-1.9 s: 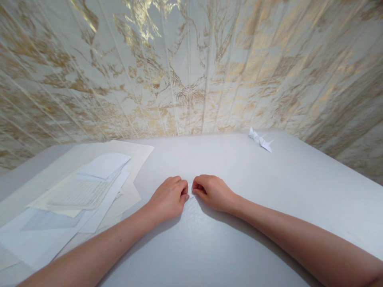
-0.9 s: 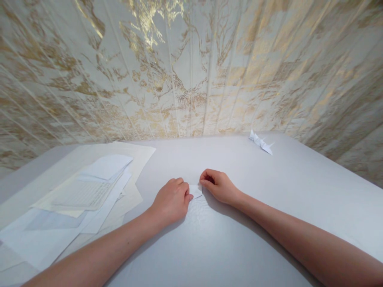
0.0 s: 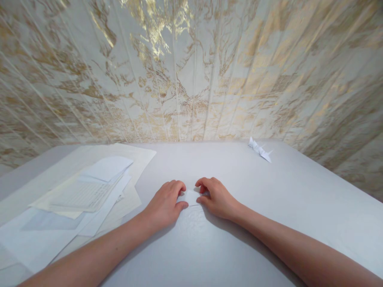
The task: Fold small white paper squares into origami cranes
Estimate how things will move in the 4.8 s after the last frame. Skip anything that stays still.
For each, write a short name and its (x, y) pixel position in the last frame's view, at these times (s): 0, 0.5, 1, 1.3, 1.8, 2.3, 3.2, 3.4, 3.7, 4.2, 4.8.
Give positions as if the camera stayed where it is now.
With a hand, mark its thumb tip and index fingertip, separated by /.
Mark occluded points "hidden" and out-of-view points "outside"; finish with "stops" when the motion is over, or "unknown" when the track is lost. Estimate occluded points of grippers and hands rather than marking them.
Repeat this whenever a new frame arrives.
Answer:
small folded white paper square: (191, 198) (191, 208) (188, 209) (188, 207) (187, 204) (185, 206) (183, 202) stops
left hand: (183, 201)/(184, 195) (182, 197)/(180, 195) (181, 203)/(184, 208) (183, 209)/(185, 209) (181, 205)/(181, 211) (178, 210)/(179, 214) (174, 203)/(175, 209) (175, 203)/(175, 209) (175, 204)/(175, 210) (178, 205)/(177, 201) (180, 205)/(180, 199)
right hand: (199, 198)/(195, 188) (194, 206)/(190, 198) (195, 218)/(193, 206) (192, 209)/(186, 201) (190, 209)/(187, 201) (190, 203)/(187, 206) (188, 201)/(189, 204) (188, 202)/(189, 204) (188, 202)/(189, 204) (188, 203)/(189, 204) (192, 198)/(188, 197)

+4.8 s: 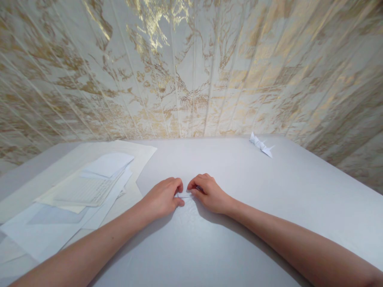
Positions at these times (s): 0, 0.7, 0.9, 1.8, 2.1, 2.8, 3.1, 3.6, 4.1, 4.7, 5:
small folded white paper square: (184, 195) (187, 189) (196, 183) (198, 180) (196, 178) (195, 174) (194, 177) (195, 182) (194, 177) (196, 179) (197, 181)
left hand: (181, 200)/(181, 194) (189, 196)/(191, 188) (204, 190)/(201, 190) (201, 183)/(196, 189) (201, 181)/(196, 185) (199, 176)/(194, 177) (199, 180)/(197, 180) (197, 176)/(194, 183) (201, 184)/(194, 185) (198, 178)/(197, 184) (198, 176)/(197, 185)
right hand: (193, 193)/(188, 193) (193, 193)/(196, 191) (200, 180)/(200, 177) (201, 178)/(204, 181) (202, 175)/(204, 181) (201, 178)/(205, 186) stops

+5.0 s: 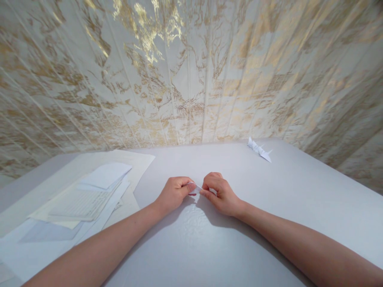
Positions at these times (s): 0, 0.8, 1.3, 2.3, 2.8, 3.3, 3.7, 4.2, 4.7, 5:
small folded white paper square: (196, 190) (196, 184) (200, 184) stops
left hand: (196, 185)/(195, 194) (198, 186)/(195, 182) (200, 191)/(198, 181) (198, 184)/(199, 180) (197, 184)/(194, 184) (197, 183)/(193, 185) (198, 186)/(198, 183) stops
right hand: (200, 189)/(206, 197) (202, 183)/(201, 186) (205, 180)/(206, 188) (205, 180)/(207, 187) (206, 182)/(206, 185) (208, 184)/(203, 181) (206, 185)/(202, 184) (208, 183)/(202, 188) (210, 184)/(200, 189) (208, 185)/(199, 191)

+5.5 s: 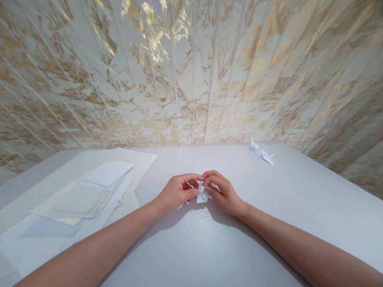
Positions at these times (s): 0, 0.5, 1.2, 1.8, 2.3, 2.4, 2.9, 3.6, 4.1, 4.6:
small folded white paper square: (202, 194) (201, 180) (201, 184) (202, 182) (199, 186) (199, 187) (200, 186) (199, 183) (199, 181) (199, 179)
left hand: (201, 192)/(203, 180) (198, 183)/(193, 184) (196, 188)/(198, 190) (195, 183)/(197, 182) (193, 180)/(196, 183) (193, 180)/(195, 184) (193, 181)/(200, 181) (197, 183)/(195, 187) (194, 181)/(192, 182) (195, 181)/(190, 172)
right hand: (206, 186)/(204, 190) (206, 181)/(207, 172) (203, 184)/(204, 182) (204, 181)/(205, 179) (202, 186)/(202, 184) (202, 186)/(202, 184) (201, 188)/(201, 187) (201, 190)/(203, 184) (204, 187)/(203, 187) (207, 186)/(201, 187)

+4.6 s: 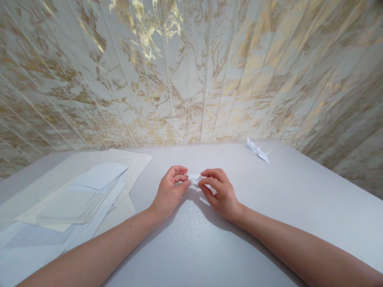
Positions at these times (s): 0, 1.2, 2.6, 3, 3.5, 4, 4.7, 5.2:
small folded white paper square: (194, 179) (192, 184) (194, 186) (195, 193) (196, 191) (193, 198) (193, 199) (195, 195)
left hand: (191, 181)/(186, 173) (187, 179)/(189, 181) (189, 181)/(193, 183) (188, 185)/(196, 194) (188, 186)/(196, 196) (187, 186)/(194, 196) (191, 192)/(189, 193) (193, 198)/(194, 196)
right hand: (203, 186)/(197, 187) (198, 185)/(201, 188) (201, 187)/(200, 186) (202, 192)/(194, 179) (199, 193)/(194, 177) (199, 198)/(200, 195) (198, 195)/(200, 197) (199, 191)/(200, 194)

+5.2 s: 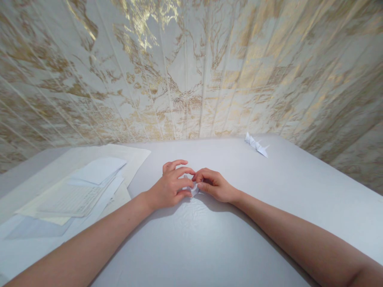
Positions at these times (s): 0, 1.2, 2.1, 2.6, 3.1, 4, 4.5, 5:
small folded white paper square: (193, 189) (194, 192) (191, 194) (196, 176) (196, 179) (194, 179) stops
left hand: (191, 192)/(192, 189) (191, 193)/(191, 193) (189, 187)/(187, 191) (192, 184)/(187, 170) (189, 181)/(191, 179) (191, 182)/(192, 171) (191, 179)/(190, 182) (189, 178)/(192, 174)
right hand: (197, 184)/(198, 188) (197, 186)/(194, 187) (196, 188)/(196, 191) (202, 176)/(199, 181) (196, 179)/(198, 180) (201, 176)/(199, 175) (200, 177)/(198, 180) (200, 177)/(201, 180)

